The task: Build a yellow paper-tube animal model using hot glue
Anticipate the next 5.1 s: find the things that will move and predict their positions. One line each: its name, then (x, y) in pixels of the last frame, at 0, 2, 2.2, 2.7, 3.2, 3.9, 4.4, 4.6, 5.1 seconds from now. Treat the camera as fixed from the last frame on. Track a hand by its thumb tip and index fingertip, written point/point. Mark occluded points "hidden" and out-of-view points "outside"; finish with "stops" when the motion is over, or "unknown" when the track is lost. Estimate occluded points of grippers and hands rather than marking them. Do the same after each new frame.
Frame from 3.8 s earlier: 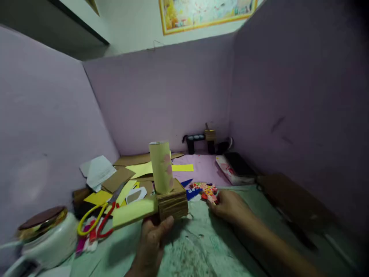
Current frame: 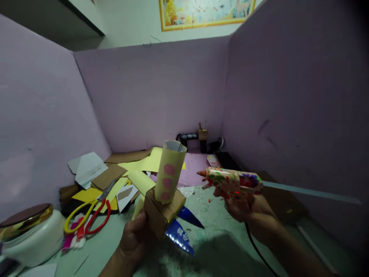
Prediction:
yellow tube and cardboard animal model: (163, 202) (165, 214) (164, 216) hidden hidden (168, 204) stops
colorful patterned hot glue gun: (232, 183) (208, 209) (210, 207) (210, 204) (212, 185) (199, 188) (219, 193) (211, 211) (202, 227)
left hand: (147, 213)/(156, 201) (161, 201)/(179, 204) (161, 199)/(179, 202) unknown
right hand: (225, 201)/(217, 195) (214, 224)/(201, 197) (214, 222)/(201, 198) (214, 219)/(202, 200) (210, 199)/(206, 191) (203, 199)/(201, 192) (223, 211)/(221, 206) (219, 221)/(208, 199) (214, 228)/(204, 217)

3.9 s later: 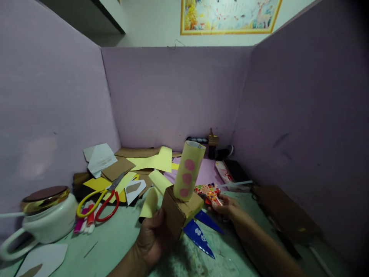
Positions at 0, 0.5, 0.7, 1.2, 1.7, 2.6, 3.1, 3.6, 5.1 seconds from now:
yellow tube and cardboard animal model: (182, 202) (180, 200) (181, 202) (183, 202) (182, 203) (180, 198) (181, 189) (202, 180) (198, 191)
colorful patterned hot glue gun: (209, 192) (234, 200) (226, 215) (221, 229) (222, 228) (206, 189) (216, 201) hidden hidden
left hand: (166, 211)/(175, 199) (164, 206)/(174, 194) (166, 207)/(178, 195) (167, 211)/(181, 193) (168, 211)/(180, 194) (167, 208)/(172, 197) (176, 203)/(182, 196) (143, 176)/(137, 166) (170, 156)/(170, 166)
right hand: (212, 204)/(210, 196) (237, 218)/(234, 213) (233, 227)/(222, 204) (233, 233)/(221, 220) (229, 230)/(220, 219) (210, 200)/(211, 192) (179, 218)/(186, 187) (219, 198)/(223, 168) unknown

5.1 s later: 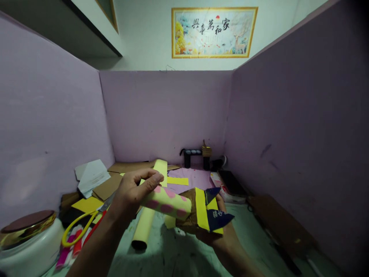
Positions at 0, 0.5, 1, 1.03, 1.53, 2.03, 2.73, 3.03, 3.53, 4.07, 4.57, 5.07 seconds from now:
yellow tube and cardboard animal model: (190, 209) (190, 210) (190, 210) (190, 210) (192, 208) (195, 204) (194, 206) (194, 206) (193, 204) (191, 209) (192, 208) (197, 202)
left hand: (162, 174)/(163, 183) (163, 174)/(163, 182) (163, 174)/(164, 182) (163, 174)/(164, 183) (163, 177)/(165, 180) (162, 179)/(166, 180) (160, 179)/(165, 180) (161, 181)/(166, 180) (149, 164)/(163, 166) (160, 166)/(167, 179) (156, 162)/(165, 176) (153, 160)/(162, 168)

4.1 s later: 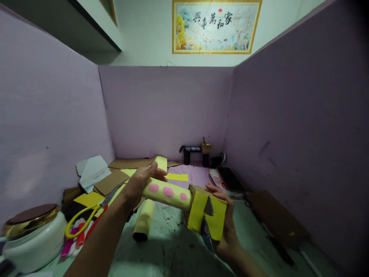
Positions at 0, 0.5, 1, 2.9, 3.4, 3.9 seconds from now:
yellow tube and cardboard animal model: (191, 202) (191, 202) (197, 197) (200, 198) (198, 197) (202, 195)
left hand: (161, 161)/(167, 175) (157, 158)/(166, 172) (154, 155)/(162, 164) (164, 162)/(171, 172) (163, 163)/(169, 171) (170, 169)/(172, 174)
right hand: (198, 224)/(214, 196) (200, 221)/(213, 194) (209, 210)/(211, 183) unknown

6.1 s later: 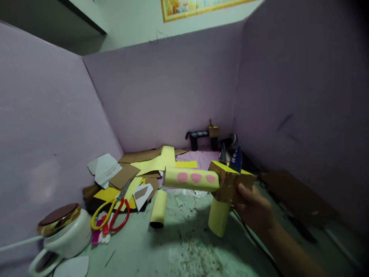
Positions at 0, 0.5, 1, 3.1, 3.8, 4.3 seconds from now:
yellow tube and cardboard animal model: (219, 185) (211, 214) (214, 205) (205, 194) (214, 187) (207, 194)
right hand: (237, 183)/(227, 172) (234, 204)/(219, 198) (236, 201)/(221, 188) unknown

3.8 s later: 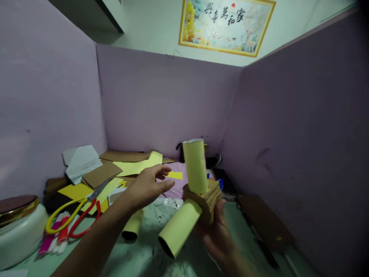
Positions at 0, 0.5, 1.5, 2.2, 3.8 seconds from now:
yellow tube and cardboard animal model: (199, 200) (194, 205) (207, 195) (200, 203) (202, 196)
plain yellow paper tube: (133, 224) (133, 224) (133, 224) (133, 224) (137, 215)
left hand: (176, 181)/(173, 172) (188, 189)/(185, 166) (149, 154)/(153, 149) (160, 167)/(169, 172) (150, 214)/(145, 199)
right hand: (224, 198)/(195, 191) (218, 202)/(186, 199) (216, 217)/(241, 190) unknown

